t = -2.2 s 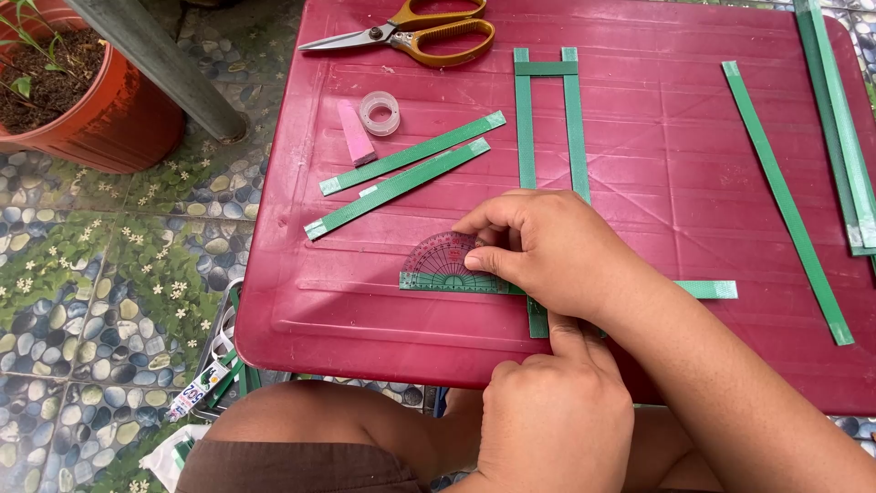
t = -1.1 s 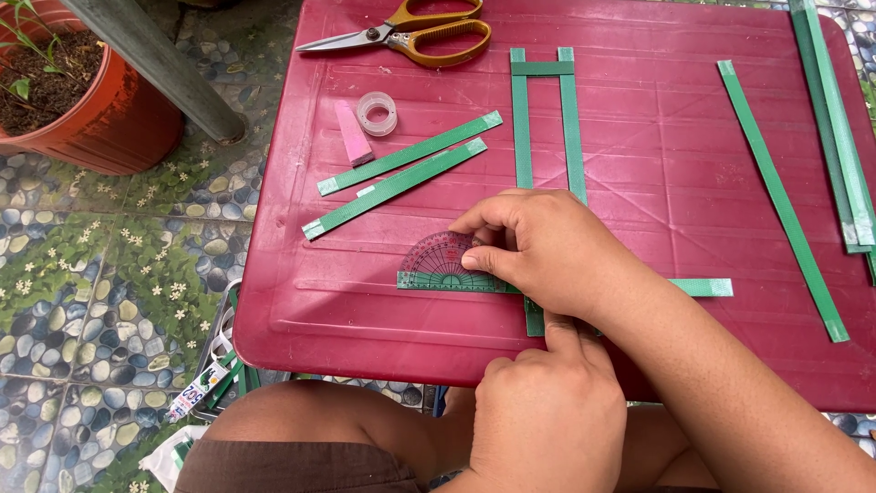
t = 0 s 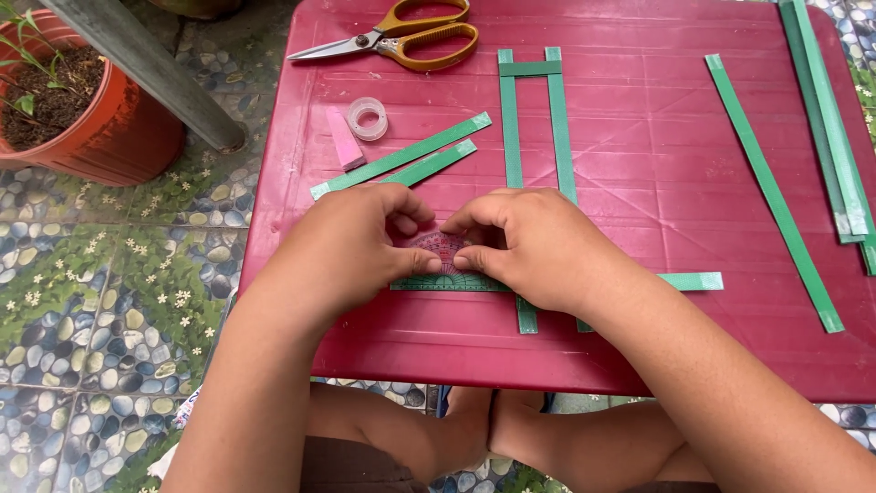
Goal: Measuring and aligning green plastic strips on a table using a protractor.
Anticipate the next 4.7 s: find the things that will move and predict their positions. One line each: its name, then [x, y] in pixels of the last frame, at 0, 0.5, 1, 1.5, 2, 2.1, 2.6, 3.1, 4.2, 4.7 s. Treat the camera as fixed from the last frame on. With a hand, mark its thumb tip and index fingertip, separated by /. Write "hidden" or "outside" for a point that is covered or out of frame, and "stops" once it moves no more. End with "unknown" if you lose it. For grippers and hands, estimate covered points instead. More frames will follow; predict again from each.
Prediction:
clear plastic protractor: [443, 260] [445, 260] [451, 263] [454, 263] [456, 261] [456, 261] [456, 260] [454, 262] [446, 217] [540, 249]
long green plastic strip: [495, 285] [495, 285] [495, 285] [495, 285] [495, 285] [495, 285] [538, 278] [510, 279] [510, 280] [558, 287]
left hand: [439, 269]/[429, 228] [436, 282]/[434, 235] [433, 282]/[430, 234] [435, 281]/[431, 236] [437, 280]/[429, 235] [437, 279]/[430, 234] [436, 279]/[431, 236] [437, 280]/[432, 235] [415, 206]/[425, 178] [519, 254]/[532, 228]
right hand: [456, 259]/[446, 230] [459, 258]/[445, 231] [537, 279]/[512, 260] [539, 327]/[527, 284] [539, 343]/[525, 299] [541, 343]/[524, 297] [549, 323]/[533, 308] [550, 309]/[547, 314] [548, 308]/[540, 284] [533, 278]/[530, 229]

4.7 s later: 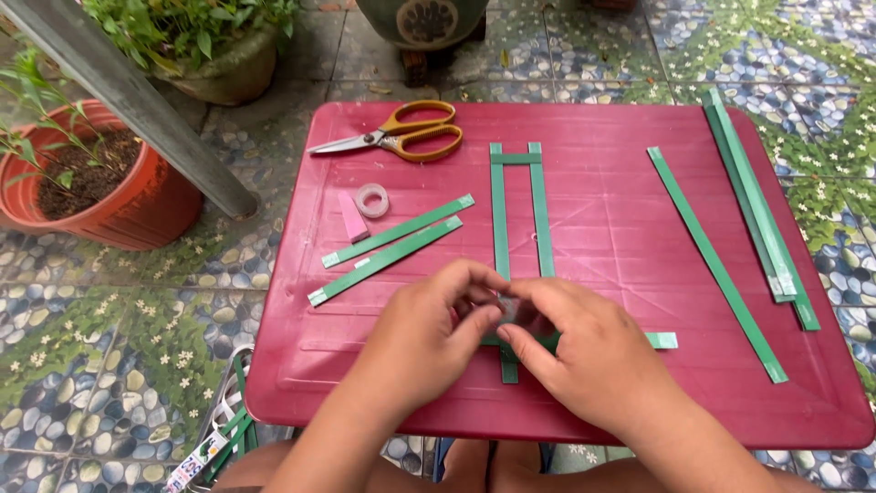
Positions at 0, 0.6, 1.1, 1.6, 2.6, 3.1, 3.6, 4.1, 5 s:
clear plastic protractor: [512, 310] [538, 286] outside [816, 280] [708, 298] [670, 312] [619, 404] [600, 421] [607, 397]
short green plastic strip: hidden hidden hidden [414, 249] [401, 223] [399, 223] [494, 267] [534, 292] [533, 293]
short green plastic strip: hidden hidden hidden hidden [434, 215] [428, 208] [500, 252] [540, 277] [561, 288]
left hand: [494, 315]/[503, 292] [457, 294]/[462, 277] [388, 276]/[378, 258] [389, 284]/[384, 267] [408, 252]/[404, 236] [389, 237]/[389, 221] [494, 280]/[514, 268] [532, 302]/[550, 301] [523, 302]/[539, 310]
right hand: [508, 334]/[505, 293] [556, 292]/[542, 274] outside [820, 254]/[778, 232] [711, 253]/[666, 249] [672, 264]/[631, 264] [532, 344]/[569, 214] [520, 365]/[558, 229] [548, 312]/[560, 264]

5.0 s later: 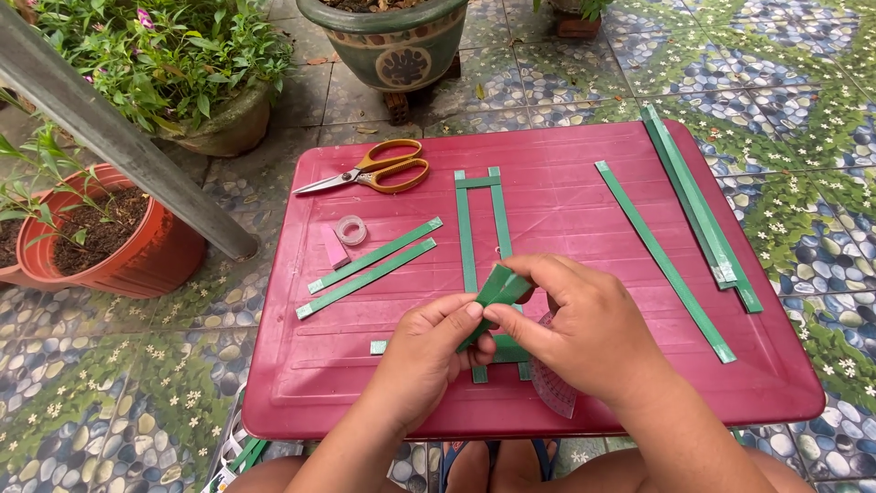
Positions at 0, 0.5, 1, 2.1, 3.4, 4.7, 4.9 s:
clear plastic protractor: [552, 381] [640, 365] [651, 369] [639, 394] [654, 379] [649, 394] [648, 389]
short green plastic strip: [486, 297] [413, 302] [414, 327] [434, 329] [446, 331] stops
short green plastic strip: [509, 290] [552, 295] [566, 312] [567, 329] [566, 328] [561, 323] [555, 324]
left hand: [480, 306]/[497, 312] [411, 307]/[422, 283] [428, 343]/[430, 323] [464, 363]/[454, 330] [480, 365]/[462, 331] stops
right hand: [497, 311]/[504, 268] [571, 290]/[570, 289] [583, 310]/[583, 311] [554, 352]/[552, 326] [581, 319]/[586, 324] [567, 344]/[567, 337] [566, 327]/[565, 324]

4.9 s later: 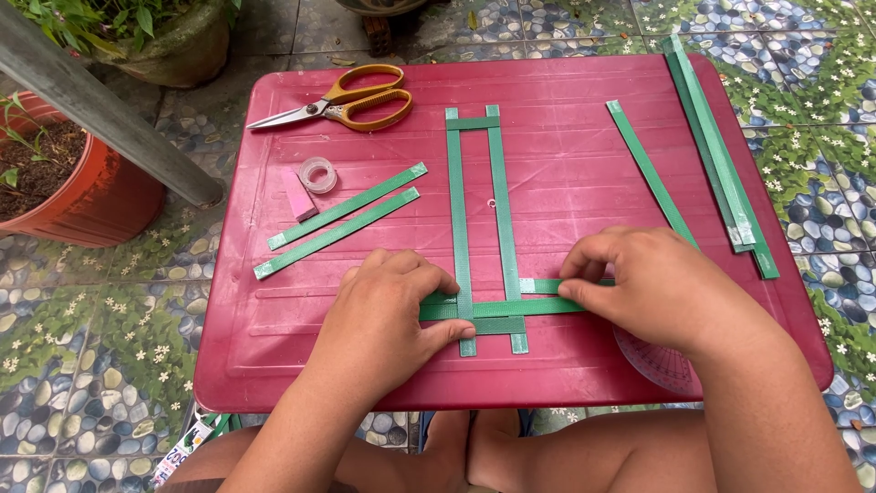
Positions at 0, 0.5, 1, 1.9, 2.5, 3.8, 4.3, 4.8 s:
clear plastic protractor: [656, 362] [661, 354] [657, 354] [658, 356] [708, 321] [665, 370] [704, 354] [713, 348]
short green plastic strip: [434, 299] hidden hidden [443, 297] [412, 289] stops
short green plastic strip: [553, 286] [568, 283] [558, 291] [559, 291] [573, 294] stops
left hand: [471, 334]/[451, 296] [477, 340]/[470, 306] [477, 339]/[470, 305] [476, 339]/[463, 291] [467, 314]/[453, 276] [434, 324]/[439, 291] [566, 396]/[546, 285] [586, 404]/[560, 290]
right hand: [568, 291]/[566, 287] [587, 289]/[579, 281] [576, 289]/[566, 287] [577, 288]/[567, 287] [648, 213]/[637, 215] [571, 271]/[560, 265] [614, 255]/[603, 257] [643, 239]/[625, 243]

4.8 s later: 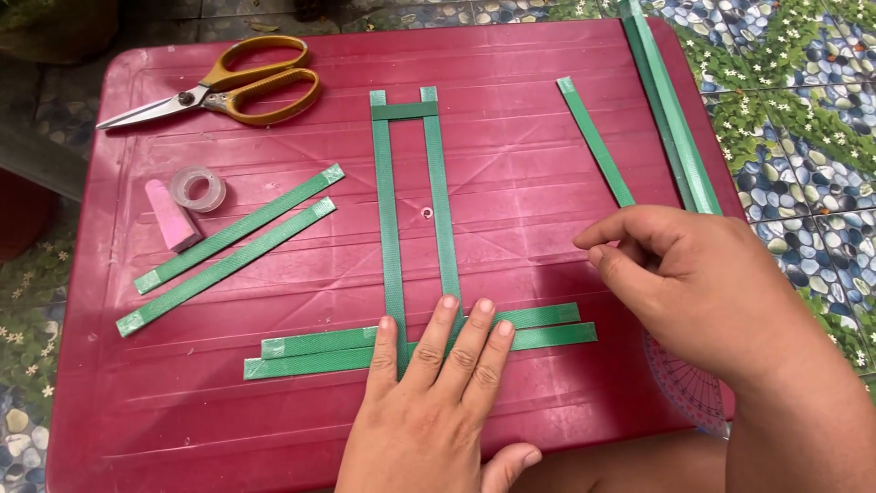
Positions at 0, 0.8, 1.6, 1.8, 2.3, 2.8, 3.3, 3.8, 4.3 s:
clear plastic protractor: [684, 386] [652, 407] [591, 428] [590, 427] [603, 421] [621, 436] [606, 437] [605, 436] [600, 417]
short green plastic strip: [534, 316] [534, 316] [503, 320] [494, 321] [498, 327] [492, 326] [482, 326] [496, 326] [492, 332]
left hand: [543, 452]/[508, 323] [543, 451]/[504, 323] [539, 453]/[499, 323] [537, 452]/[495, 322] [539, 461]/[478, 349] [544, 461]/[477, 351] [535, 463]/[480, 352] stops
right hand: [602, 254]/[582, 256] [552, 284]/[533, 280] [498, 305]/[465, 297] [497, 305]/[468, 298] [506, 296]/[481, 292] [510, 322]/[494, 316] [510, 339]/[504, 341] [515, 339]/[498, 320] [501, 321]/[506, 313]

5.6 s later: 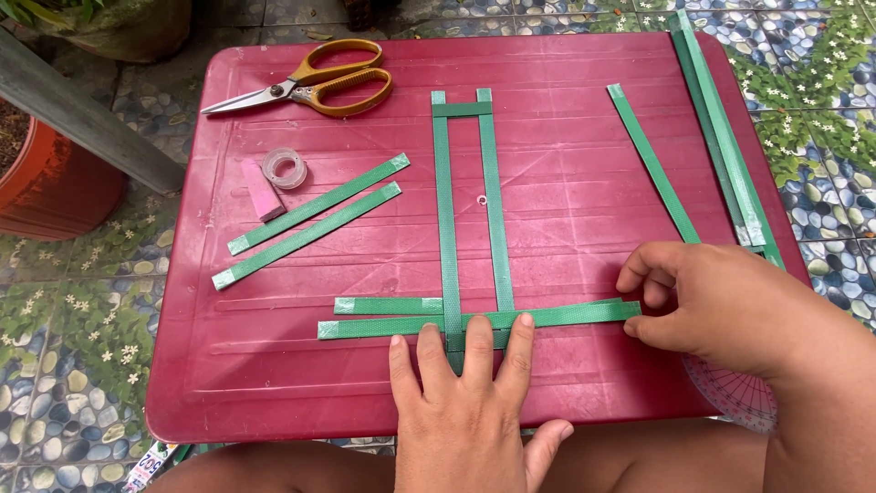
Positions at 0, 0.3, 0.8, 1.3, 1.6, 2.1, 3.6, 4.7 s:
clear plastic protractor: [730, 389] [747, 387] [726, 374] [719, 369] [718, 371] [716, 376] [673, 383] [637, 425]
long green plastic strip: [479, 318] [482, 318] [485, 320] [486, 320] [496, 327] [495, 325] [495, 325] [472, 324]
short green plastic strip: [389, 305] [389, 305] [389, 305] [389, 305] [389, 305] [389, 305] [389, 305] [424, 310]
short green plastic strip: [582, 307] [582, 307] [580, 308] [582, 312] [572, 315] [574, 301] [557, 304] [550, 304]
left hand: [572, 431]/[525, 314] [571, 430]/[524, 314] [572, 430]/[525, 315] [572, 430]/[525, 315] [571, 431]/[527, 318] [570, 430]/[533, 319] [570, 430]/[533, 320] [424, 335]/[429, 298]
right hand: [638, 329]/[628, 300] [654, 300]/[628, 305] [607, 304]/[630, 316] [602, 299]/[632, 308] [604, 317]/[629, 303] [607, 305]/[612, 308] [579, 305]/[584, 308] [543, 329]/[537, 296]

